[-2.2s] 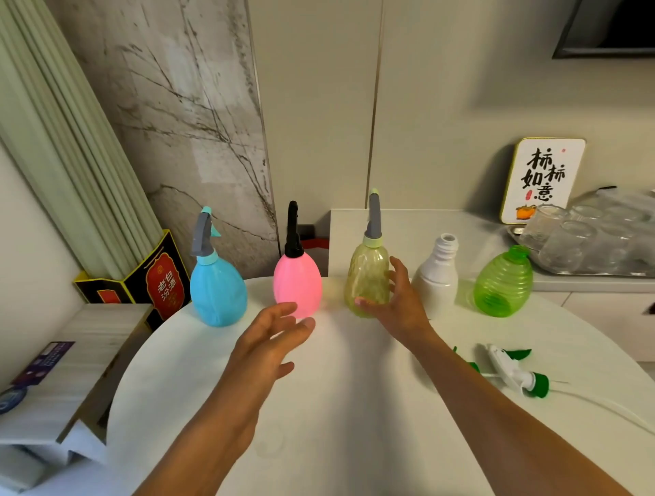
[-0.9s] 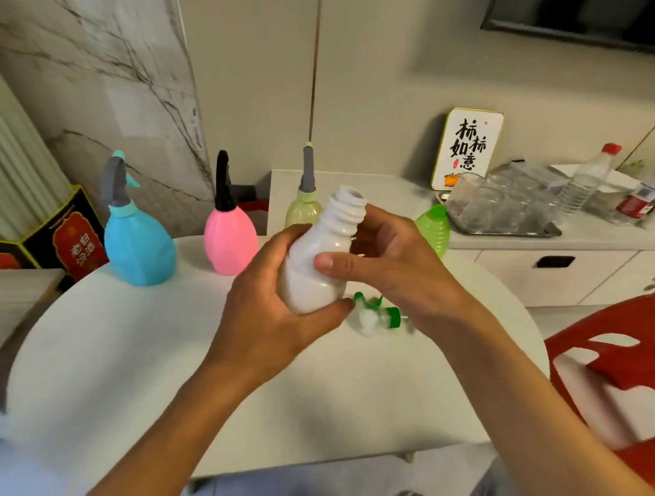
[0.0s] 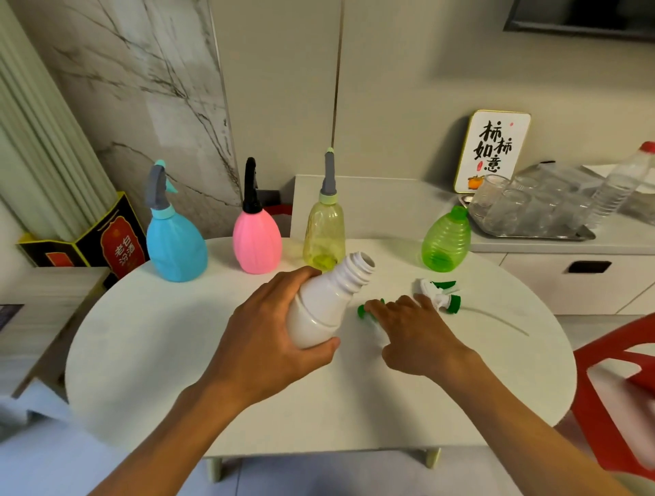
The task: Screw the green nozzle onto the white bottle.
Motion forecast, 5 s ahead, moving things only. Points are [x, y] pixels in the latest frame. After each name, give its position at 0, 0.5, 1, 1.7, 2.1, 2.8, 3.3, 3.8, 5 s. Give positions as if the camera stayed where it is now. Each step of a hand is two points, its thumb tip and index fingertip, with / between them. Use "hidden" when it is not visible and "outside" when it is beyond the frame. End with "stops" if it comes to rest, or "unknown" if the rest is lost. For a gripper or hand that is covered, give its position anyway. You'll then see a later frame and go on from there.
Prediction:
white plastic bottle: [322, 305] [287, 296] [286, 304] [285, 303] [310, 313] [310, 327] [307, 319] [304, 321] [313, 310]
green and translucent spray nozzle: [370, 311] [447, 216] [482, 217] [468, 222] [383, 263] [383, 292] [383, 284] [372, 286] [370, 253]
left hand: [345, 345]/[323, 272] [297, 335]/[278, 276] [293, 339]/[278, 284] [290, 338]/[273, 282] [310, 350]/[301, 288] [307, 362]/[310, 302] [298, 356]/[302, 293] [290, 359]/[295, 293] [322, 352]/[308, 284]
right hand: [391, 341]/[371, 305] [443, 234]/[455, 209] [495, 222]/[474, 206] [478, 228]/[455, 213] [390, 265]/[375, 250] [362, 324]/[366, 287] [361, 319]/[368, 282] [349, 309]/[357, 266] [366, 284]/[353, 245]

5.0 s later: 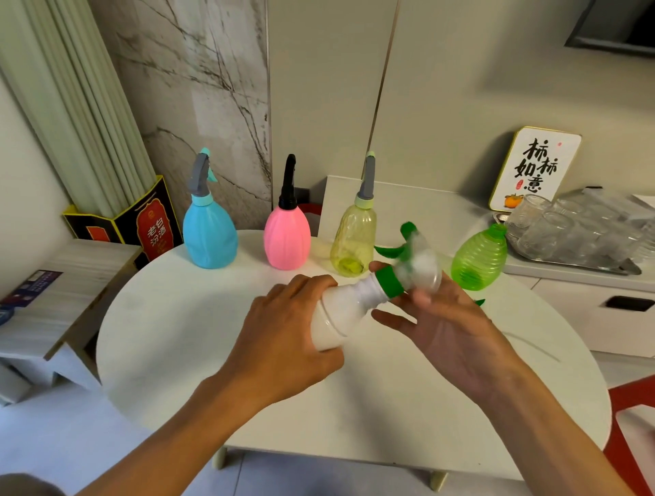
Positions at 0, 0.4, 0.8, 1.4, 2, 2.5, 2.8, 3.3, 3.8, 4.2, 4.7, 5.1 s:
white plastic bottle: [339, 313] [363, 324] [372, 354] [364, 364] [372, 356] [378, 339] [377, 356] [381, 371] [394, 363] [392, 298] [414, 251] [414, 251]
green and translucent spray nozzle: [411, 264] [427, 258] [425, 255] [420, 249] [430, 247] [449, 265] [446, 260] [450, 259] [461, 258] [424, 197] [442, 190] [440, 190]
left hand: [348, 357]/[340, 287] [384, 366]/[364, 304] [406, 390]/[385, 317] [390, 392]/[397, 330] [400, 389]/[398, 331] [405, 383]/[379, 301] [408, 399]/[387, 336] [413, 409]/[391, 356] [422, 405]/[396, 342] [383, 317]/[350, 262] [330, 282]/[307, 236] [338, 305]/[329, 256]
right hand: [403, 295]/[391, 253] [402, 279]/[397, 243] [411, 275]/[396, 243] [404, 274]/[385, 244] [407, 277]/[393, 244] [405, 272]/[405, 282] [407, 278]/[406, 300] [395, 291]/[416, 306] [399, 287]/[423, 310] [398, 254]/[403, 229] [421, 226]/[437, 218] [416, 232]/[437, 218]

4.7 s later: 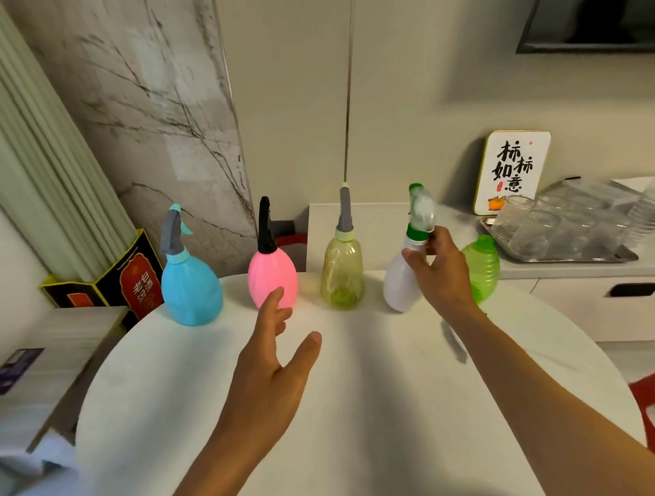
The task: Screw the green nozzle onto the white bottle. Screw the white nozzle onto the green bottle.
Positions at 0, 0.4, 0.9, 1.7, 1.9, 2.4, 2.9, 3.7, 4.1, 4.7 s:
green ribbed bottle: [481, 269] [481, 269] [481, 269] [493, 263] [526, 235] [372, 368] [371, 368] [314, 344] [320, 357] [331, 359]
white spray nozzle with green trigger: [487, 343] [487, 343] [487, 343] [487, 343] [487, 343] [487, 343] [469, 338] [530, 235] [491, 237] [416, 270]
left hand: [317, 332]/[286, 284] [329, 356]/[311, 305] [357, 392]/[353, 338] [351, 404]/[347, 344] [363, 397]/[358, 337] [399, 405]/[357, 310] [390, 411]/[360, 314] [328, 389]/[318, 300] [328, 398]/[318, 307] [338, 401]/[328, 308]
right hand: [407, 250]/[421, 238] [403, 256]/[422, 237] [471, 259]/[492, 232] [461, 266]/[513, 233] [484, 243]/[550, 200] [380, 364]/[372, 314] [476, 352]/[491, 354] [517, 239]/[529, 217] [473, 246]/[499, 213] [407, 286]/[425, 240]

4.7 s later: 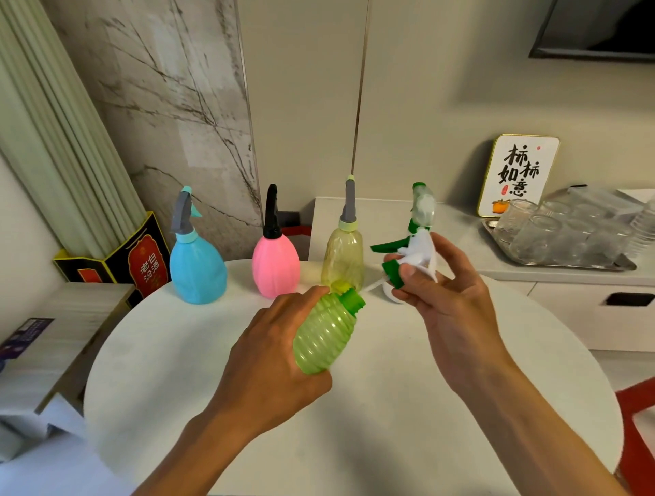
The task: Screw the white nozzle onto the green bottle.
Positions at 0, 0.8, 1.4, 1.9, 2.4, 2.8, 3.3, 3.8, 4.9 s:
green ribbed bottle: [326, 330] [313, 344] [300, 352] [292, 356] [297, 354] [302, 353] [301, 350] [303, 348] [352, 408]
white spray nozzle with green trigger: [411, 257] [375, 270] [370, 327] [357, 334] [361, 339] [367, 344] [370, 341] [370, 341] [404, 273]
left hand: [331, 377]/[327, 290] [324, 401]/[331, 297] [297, 409]/[320, 305] [283, 403]/[311, 307] [291, 396]/[316, 304] [291, 391]/[322, 309] [292, 390]/[319, 303] [294, 387]/[321, 304] [344, 422]/[386, 368]
right hand: [402, 272]/[423, 232] [366, 303]/[385, 229] [358, 336]/[365, 317] [336, 349]/[332, 327] [333, 345]/[333, 306] [334, 350]/[334, 290] [335, 355]/[335, 289] [337, 346]/[339, 287] [384, 291]/[350, 253]

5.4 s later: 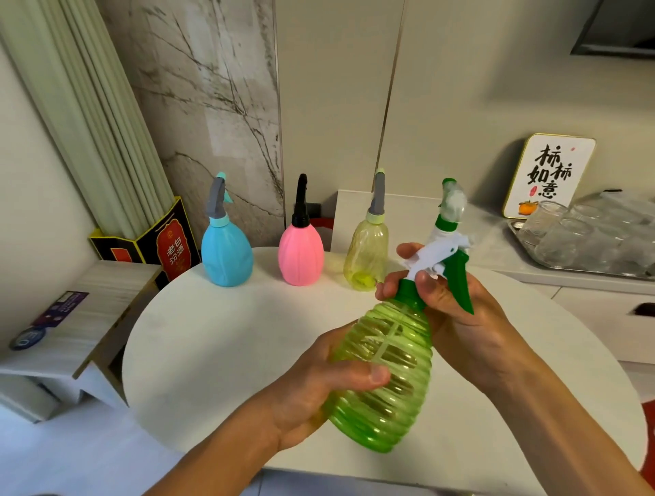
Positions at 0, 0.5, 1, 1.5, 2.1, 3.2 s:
green ribbed bottle: [382, 373] [380, 365] [378, 392] [374, 346] [359, 322] [501, 275]
white spray nozzle with green trigger: [434, 262] [366, 254] [407, 258] [414, 243] [404, 233] [520, 225]
left hand: [385, 367]/[402, 335] [410, 404]/[398, 329] [385, 410]/[413, 360] [402, 382]/[386, 317] [390, 361]/[363, 282] [386, 353]/[378, 294]
right hand: [413, 270]/[396, 251] [392, 292]/[376, 260] [413, 284]/[372, 280] [408, 264]/[386, 269] [364, 319]/[363, 272] [491, 284]/[514, 248]

